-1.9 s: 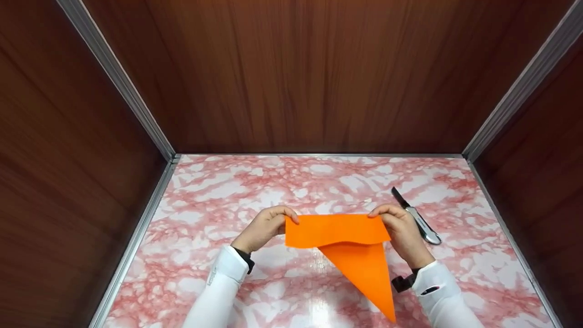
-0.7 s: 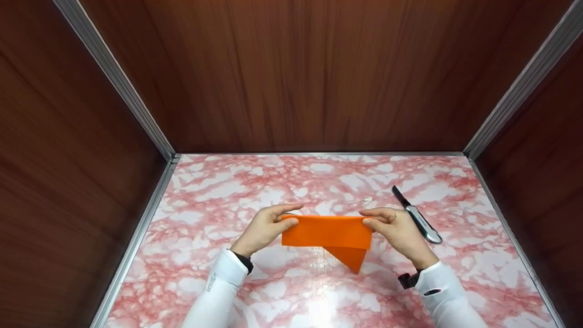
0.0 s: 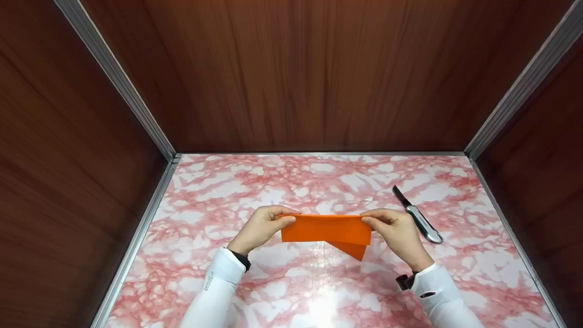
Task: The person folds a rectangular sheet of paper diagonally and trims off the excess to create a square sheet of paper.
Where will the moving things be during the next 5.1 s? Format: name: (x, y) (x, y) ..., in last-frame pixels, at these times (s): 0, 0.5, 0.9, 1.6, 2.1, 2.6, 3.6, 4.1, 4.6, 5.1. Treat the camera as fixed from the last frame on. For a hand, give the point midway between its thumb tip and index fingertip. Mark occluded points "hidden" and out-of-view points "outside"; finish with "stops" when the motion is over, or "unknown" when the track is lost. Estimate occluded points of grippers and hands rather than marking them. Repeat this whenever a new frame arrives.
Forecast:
left hand: (302, 214) (301, 211) (302, 211) (299, 216) (337, 215) (343, 217) (337, 221) (331, 222) (328, 223) (324, 221)
right hand: (366, 215) (365, 211) (366, 209) (359, 213) (347, 214) (346, 217) (349, 219) (351, 219) (353, 218) (357, 217)

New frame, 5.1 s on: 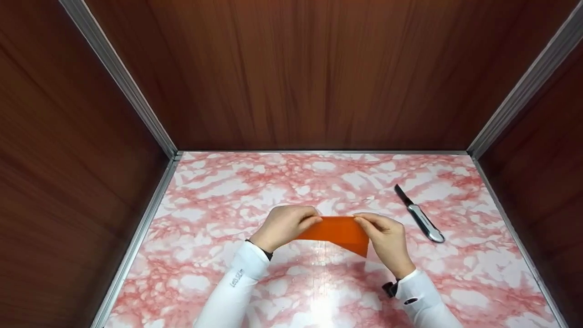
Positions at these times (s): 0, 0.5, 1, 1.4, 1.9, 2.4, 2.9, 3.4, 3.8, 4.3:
left hand: (325, 220) (319, 220) (314, 219) (309, 217) (305, 216) (300, 210) (333, 217) (340, 222) (324, 219) (311, 217)
right hand: (359, 216) (364, 215) (369, 214) (374, 213) (377, 212) (371, 217) (348, 219) (345, 222) (356, 219) (370, 214)

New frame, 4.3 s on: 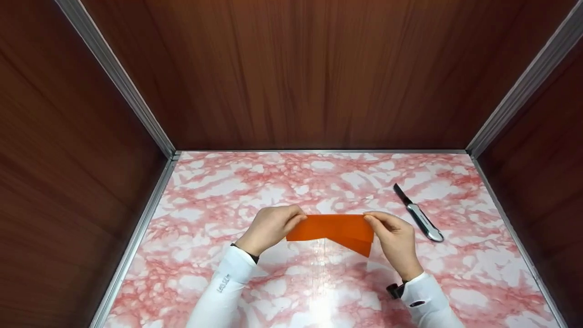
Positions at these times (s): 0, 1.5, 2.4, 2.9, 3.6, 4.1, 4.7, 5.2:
orange sheet of paper: (334, 229) (338, 244) (336, 255) (336, 255) (335, 252) (328, 257) (323, 254) (326, 245)
left hand: (310, 217) (297, 221) (303, 229) (319, 249) (321, 249) (325, 243) (328, 242) (330, 257)
right hand: (369, 213) (367, 217) (360, 233) (364, 227) (343, 273) (326, 281) (337, 265) (340, 261)

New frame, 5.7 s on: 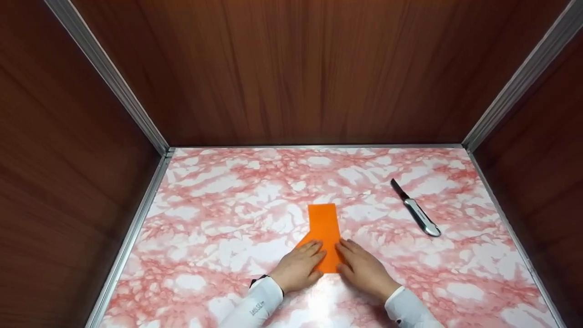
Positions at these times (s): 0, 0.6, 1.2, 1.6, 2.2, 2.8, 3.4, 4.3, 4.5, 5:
silver and black utility knife: (416, 210) (414, 210) (412, 211) (401, 220) (377, 243) (370, 273) (363, 273) stops
left hand: (328, 258) (329, 259) (329, 257) (329, 257) (328, 249) (324, 249) (326, 244) (329, 247) stops
right hand: (343, 250) (418, 207) (418, 210) (408, 219) (379, 241) (373, 270) (365, 273) stops

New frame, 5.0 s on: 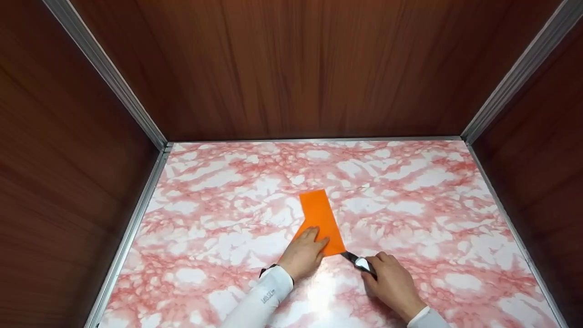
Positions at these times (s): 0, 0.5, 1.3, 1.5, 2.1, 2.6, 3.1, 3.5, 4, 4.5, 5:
silver and black utility knife: (363, 264) (365, 264) (362, 264) (359, 263) (364, 263) (360, 261) (367, 259) (366, 258) (356, 252) (359, 249) (362, 248)
right hand: (368, 265) (370, 266) (367, 266) (366, 265) (370, 264) (367, 262) (373, 261) (372, 260) (364, 253) (366, 251) (368, 250)

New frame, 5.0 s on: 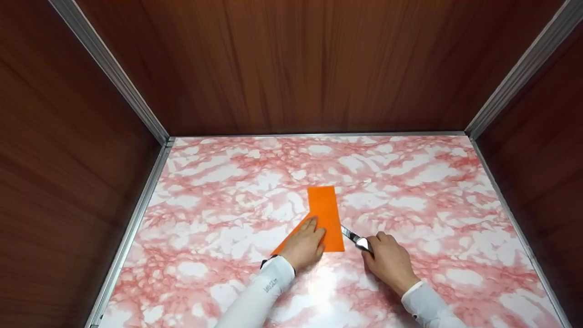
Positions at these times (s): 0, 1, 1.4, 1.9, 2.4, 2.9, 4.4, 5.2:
silver and black utility knife: (363, 243) (354, 235) (360, 233) (355, 232) (351, 227) (358, 227) (358, 212) (350, 203)
right hand: (369, 245) (361, 236) (366, 235) (361, 233) (358, 230) (365, 229) (366, 214) (357, 206)

